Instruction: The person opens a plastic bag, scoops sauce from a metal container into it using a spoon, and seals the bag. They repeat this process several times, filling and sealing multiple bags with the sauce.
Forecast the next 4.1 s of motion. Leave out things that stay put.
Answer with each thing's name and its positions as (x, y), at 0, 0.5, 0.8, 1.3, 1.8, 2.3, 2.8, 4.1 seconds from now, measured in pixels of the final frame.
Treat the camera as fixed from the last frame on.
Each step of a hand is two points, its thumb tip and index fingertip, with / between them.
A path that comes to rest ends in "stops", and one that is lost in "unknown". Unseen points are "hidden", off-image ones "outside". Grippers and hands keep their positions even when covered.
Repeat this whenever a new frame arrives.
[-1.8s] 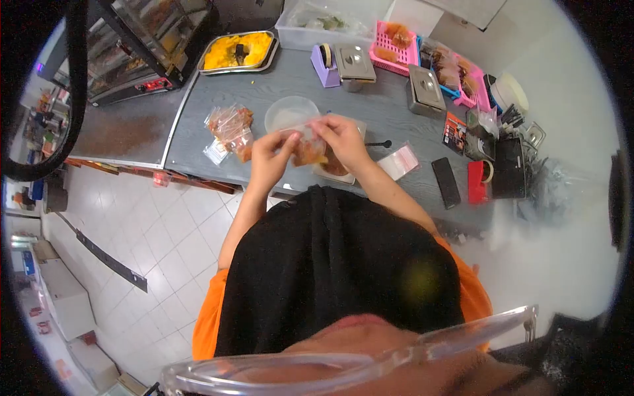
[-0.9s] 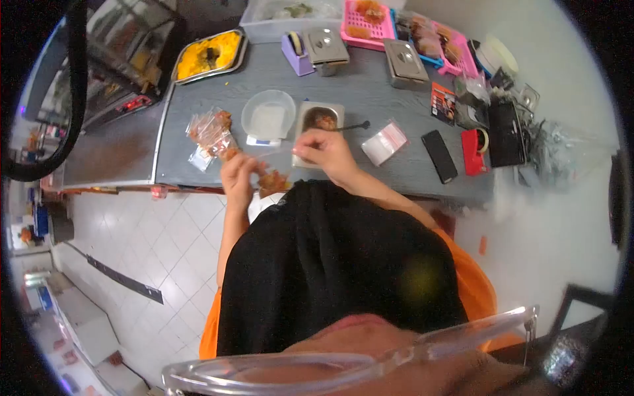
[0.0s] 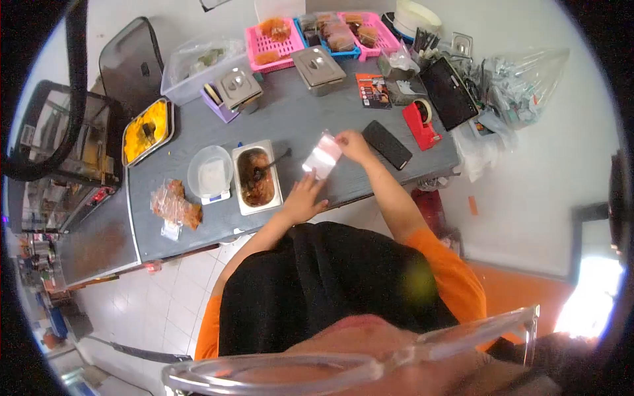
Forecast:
small clear zip bag: hidden hidden hidden hidden hidden (265, 183) (284, 176) (258, 199)
bunch of empty zip bags: hidden hidden hidden (350, 126) (281, 210) (246, 194) (270, 208) (272, 219)
left hand: (325, 203)/(324, 179) (324, 215)/(323, 191) (323, 215)/(323, 192) (326, 216)/(328, 200) (278, 192)/(290, 184) (263, 185)/(259, 170) (281, 194)/(273, 190) (275, 212)/(269, 198)
right hand: (337, 143)/(337, 141) (334, 148)/(338, 145) (337, 141)/(340, 140) (351, 129)/(355, 121) (286, 191)/(272, 175) (290, 174)/(292, 169) (284, 198)/(286, 195) (281, 202)/(266, 187)

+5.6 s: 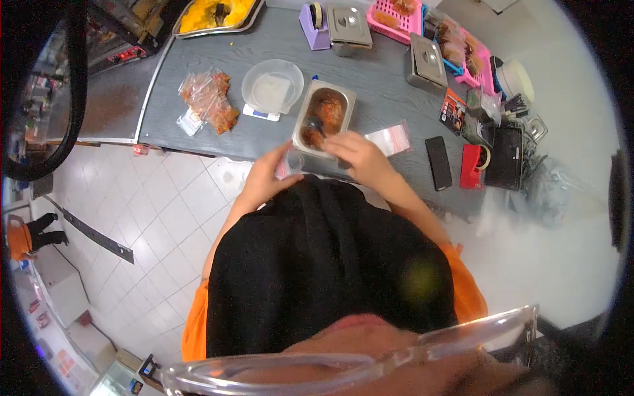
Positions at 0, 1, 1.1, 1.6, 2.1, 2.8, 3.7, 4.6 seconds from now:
small clear zip bag: (294, 161) (295, 163) (295, 164) (295, 163) (294, 165) (284, 145) (316, 119) (260, 103)
bunch of empty zip bags: (282, 169) (283, 170) (283, 171) (283, 171) (282, 172) (272, 152) (304, 123) (251, 105)
long black spoon: (328, 138) (344, 117) (339, 124) (332, 148) (356, 133) (366, 132) (354, 134) (358, 121)
left hand: (300, 177)/(290, 142) (302, 178)/(291, 143) (301, 178)/(291, 143) (301, 179)/(292, 142) (301, 180)/(292, 143) (298, 158)/(281, 125) (329, 128)/(312, 99) (270, 106)/(255, 93)
right hand: (343, 159)/(329, 147) (342, 120)/(339, 116) (338, 124)/(335, 120) (332, 149)/(328, 147) (370, 127)/(366, 125) (383, 129)/(378, 128) (347, 147)/(344, 137) (377, 121)/(370, 119)

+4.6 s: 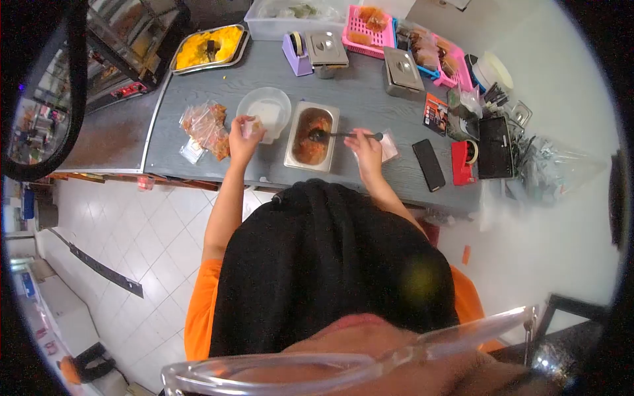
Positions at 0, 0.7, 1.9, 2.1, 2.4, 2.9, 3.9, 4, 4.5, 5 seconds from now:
small clear zip bag: hidden (302, 180) (312, 156) (317, 163) (275, 164) (288, 178) (288, 167) (294, 155) (306, 132) (308, 129)
bunch of empty zip bags: (246, 130) hidden (313, 186) (309, 182) (266, 170) (281, 186) (280, 172) (286, 161) (300, 135) (299, 130)
long black spoon: (345, 135) (326, 140) (326, 140) (326, 140) (330, 138) (321, 152) (353, 137) (357, 129) (360, 126) (344, 142)
left hand: (263, 130)/(249, 119) (317, 156)/(326, 154) (323, 179)/(320, 169) (311, 178)/(315, 151) (290, 174)/(274, 147) (296, 191)/(285, 159) (300, 177)/(285, 151) (308, 166)/(292, 141) (322, 136)/(304, 116) (318, 132)/(301, 110)
right hand: (360, 131)/(354, 130) (323, 159)/(317, 151) (323, 165)/(323, 153) (323, 174)/(326, 164) (335, 151)/(349, 139) (314, 152)/(313, 148) (366, 136)/(361, 136) (371, 128)/(365, 128) (361, 129)/(358, 123) (342, 149)/(343, 140)

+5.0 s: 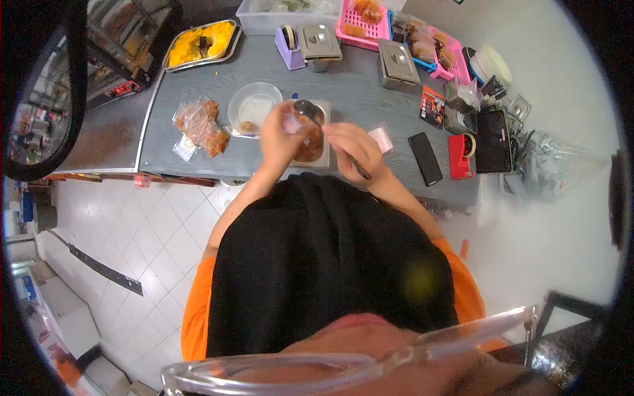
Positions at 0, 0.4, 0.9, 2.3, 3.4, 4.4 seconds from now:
small clear zip bag: (299, 124) (298, 125) (282, 129) (271, 167) (278, 148) (294, 127)
bunch of empty zip bags: (289, 125) (290, 126) (272, 137) (263, 171) (269, 152) (283, 136)
long black spoon: (333, 138) (333, 140) (346, 114) (336, 138) (358, 119) (345, 119)
left hand: (309, 126)/(291, 105) (309, 127)/(291, 105) (297, 137)/(279, 114) (281, 173)/(264, 151) (289, 154)/(271, 133) (306, 139)/(286, 113)
right hand: (332, 144)/(332, 135) (335, 147)/(335, 140) (361, 110)/(353, 110) (351, 130)/(345, 132) (373, 116)/(366, 112) (361, 117)/(348, 113)

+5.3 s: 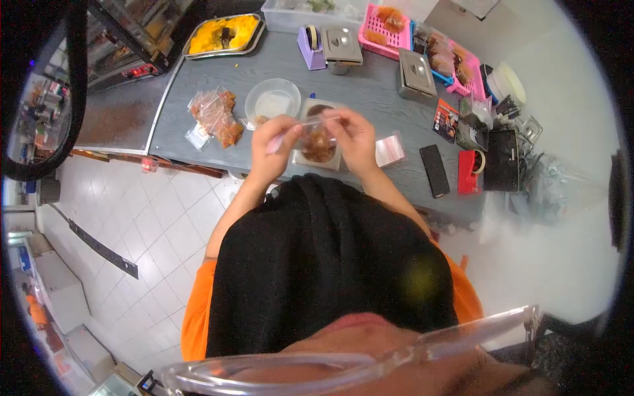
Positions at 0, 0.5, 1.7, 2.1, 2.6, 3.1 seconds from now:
small clear zip bag: (261, 120) (261, 120) (263, 119) (286, 130) (303, 148) (306, 161)
small clear zip bag: (315, 136) (315, 145) (273, 102) stops
bunch of empty zip bags: (274, 144) (280, 152) hidden (259, 128) (267, 147) (284, 169)
left hand: (300, 129)/(299, 128) (303, 135)/(303, 136) (247, 127)/(249, 119) (270, 126)/(269, 118) (288, 138)/(289, 139) (298, 156)/(296, 152)
right hand: (329, 120)/(325, 117) (312, 132)/(311, 130) (324, 125)/(317, 118) (289, 131)/(290, 118) (308, 132)/(300, 132) (306, 154)/(303, 151)

